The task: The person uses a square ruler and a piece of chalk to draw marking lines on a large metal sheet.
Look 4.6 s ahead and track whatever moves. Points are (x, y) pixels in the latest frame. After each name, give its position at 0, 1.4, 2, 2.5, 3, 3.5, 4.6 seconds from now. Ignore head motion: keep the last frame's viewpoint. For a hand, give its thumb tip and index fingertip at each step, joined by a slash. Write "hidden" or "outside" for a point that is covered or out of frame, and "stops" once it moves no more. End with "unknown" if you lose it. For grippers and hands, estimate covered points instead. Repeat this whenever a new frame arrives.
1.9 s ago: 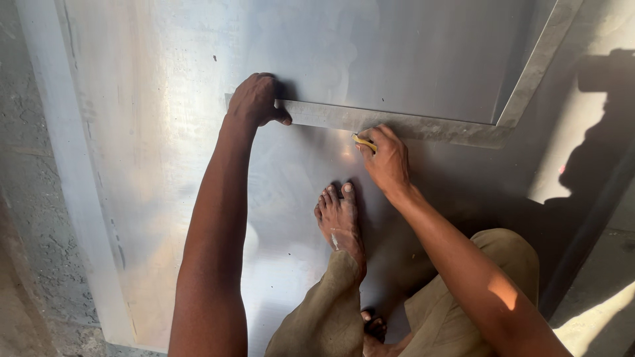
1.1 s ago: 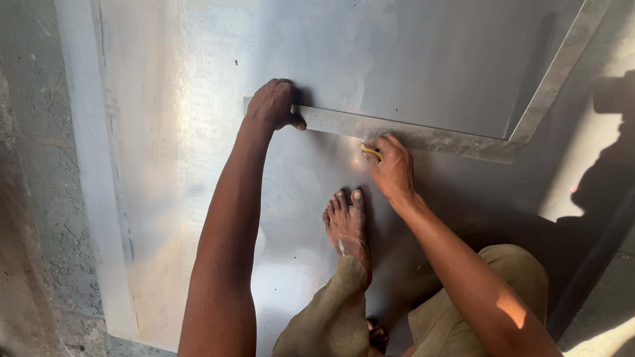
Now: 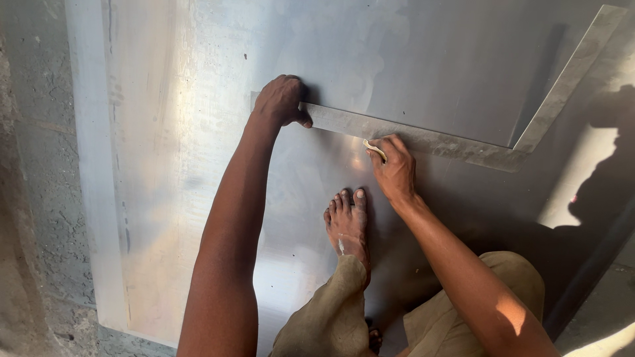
small yellow chalk marker: (375, 149) (367, 144) (371, 148) (364, 179) (377, 156) (364, 144) (361, 142)
right hand: (370, 150)/(372, 143) (366, 148)/(368, 143) (366, 150)/(368, 144) (368, 173)/(366, 170) (373, 159)/(374, 152) (360, 146)/(361, 140) (360, 146)/(362, 145)

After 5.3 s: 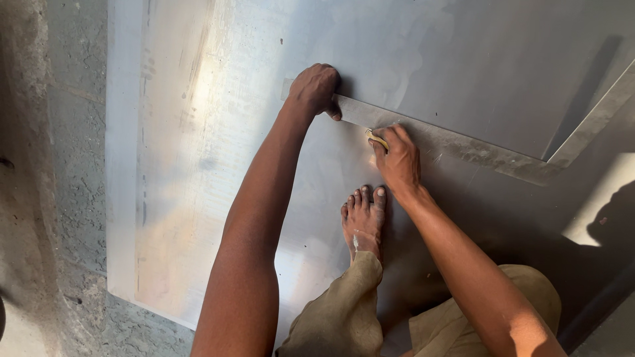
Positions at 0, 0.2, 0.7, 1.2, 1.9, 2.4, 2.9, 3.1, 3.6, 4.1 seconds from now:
small yellow chalk marker: (377, 139) (376, 138) (369, 136) (376, 136) (368, 138) (362, 132) (369, 135) (367, 135) (362, 130) (359, 130)
right hand: (374, 143)/(377, 134) (371, 140)/(374, 133) (367, 152)/(369, 150) (373, 137)/(375, 131) (364, 145)/(366, 136) (362, 133)/(365, 131) (365, 137)/(367, 130) (363, 136)/(365, 131) (363, 133)/(367, 130) (353, 133)/(356, 126)

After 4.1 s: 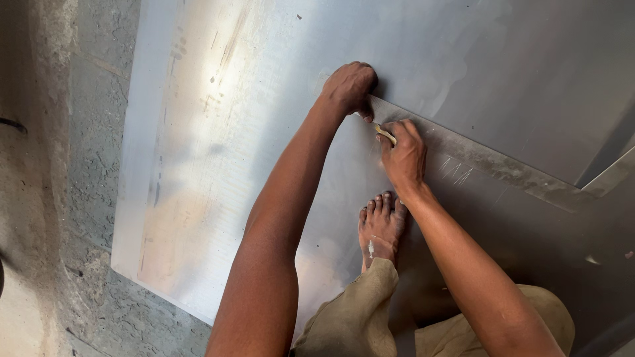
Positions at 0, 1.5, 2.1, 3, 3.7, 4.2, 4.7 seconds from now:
L-shaped steel square ruler: (499, 165) (500, 166) (444, 137) (318, 95) (322, 106) (321, 104) (329, 97)
small yellow chalk marker: (386, 134) (375, 139) outside (443, 152) (336, 127) (334, 126) (279, 98)
left hand: (367, 123)/(365, 97) (366, 124)/(363, 99) (285, 82)/(276, 39) (169, 48)/(163, 26) (175, 52)/(175, 42) (171, 51)/(168, 41) (185, 50)/(178, 31)
right hand: (380, 136)/(383, 129) (376, 163)/(379, 159) outside (441, 150)/(453, 146) (338, 130)/(339, 131) (334, 127)/(334, 127) (329, 118)/(332, 122)

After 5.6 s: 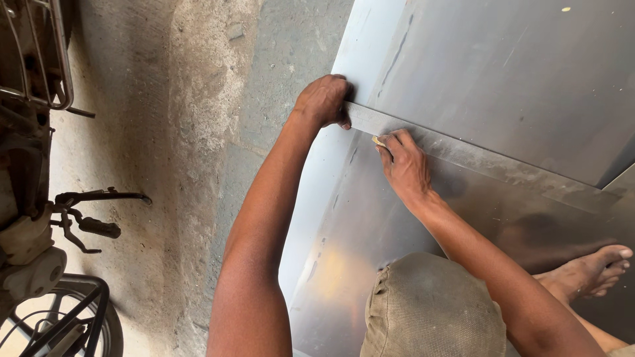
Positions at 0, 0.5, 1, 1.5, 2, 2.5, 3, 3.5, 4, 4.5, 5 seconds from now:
L-shaped steel square ruler: (508, 170) (506, 169) (506, 170) (506, 170) (504, 167) (504, 168) (505, 169) (504, 168) (504, 167) (486, 166) (498, 154)
small yellow chalk marker: (380, 143) (375, 141) (382, 144) (378, 141) (383, 147) (378, 149) (376, 141) (370, 136) (379, 147) (487, 244) (606, 352)
left hand: (346, 129)/(347, 103) (346, 129)/(346, 106) (345, 130)/(345, 105) (346, 128)/(347, 105) (348, 130)/(347, 104) (349, 128)/(348, 102) (348, 128)/(347, 102) (348, 129)/(347, 104) (349, 128)/(348, 104) (346, 109)/(346, 98) unknown
right hand: (379, 148)/(382, 140) (380, 149)/(382, 147) (379, 149)/(383, 142) (378, 147)/(381, 143) (377, 152)/(384, 149) (374, 167)/(375, 165) (370, 142)/(374, 135) (373, 142)/(375, 137) (372, 158)/(376, 151) (349, 169)/(351, 164) outside

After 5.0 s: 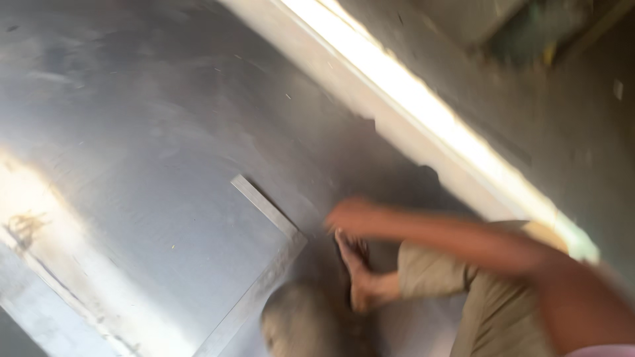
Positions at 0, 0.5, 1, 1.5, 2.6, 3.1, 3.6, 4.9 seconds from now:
L-shaped steel square ruler: (262, 275) (262, 263) (386, 189) (415, 195) (425, 198) (424, 184) stops
small yellow chalk marker: (401, 247) (474, 198) (465, 182) (454, 153) (452, 154) (452, 154) (453, 154) (397, 242)
right hand: (334, 230)/(321, 227) (489, 202)/(478, 200) (467, 181)/(466, 181) (452, 150)/(449, 154) (445, 151)/(443, 153) (444, 150)/(443, 151) (445, 150)/(443, 151) (401, 241)/(397, 240)

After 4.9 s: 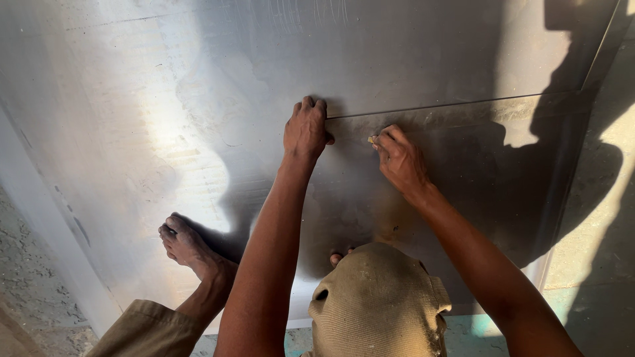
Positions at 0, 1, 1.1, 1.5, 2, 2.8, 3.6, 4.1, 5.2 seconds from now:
L-shaped steel square ruler: (491, 111) (495, 112) (495, 111) (494, 111) (496, 111) (330, 128) (337, 126) (338, 125) (342, 124)
small yellow chalk marker: (373, 140) (382, 142) (380, 140) (379, 140) (378, 140) (399, 142) (403, 154) (375, 140) (377, 138)
left hand: (328, 143)/(321, 114) (333, 143)/(325, 112) (332, 143)/(324, 111) (332, 142)/(325, 110) (333, 143)/(324, 114) (225, 159)/(204, 133) (233, 150)/(229, 131) (236, 148)/(231, 128) (240, 148)/(231, 127)
right hand: (378, 145)/(375, 139) (381, 147)/(381, 138) (381, 145)/(380, 139) (386, 202)/(385, 194) (381, 145)/(380, 138) (402, 147)/(407, 117) (397, 155)/(400, 145) (373, 146)/(374, 138) (377, 143)/(378, 140)

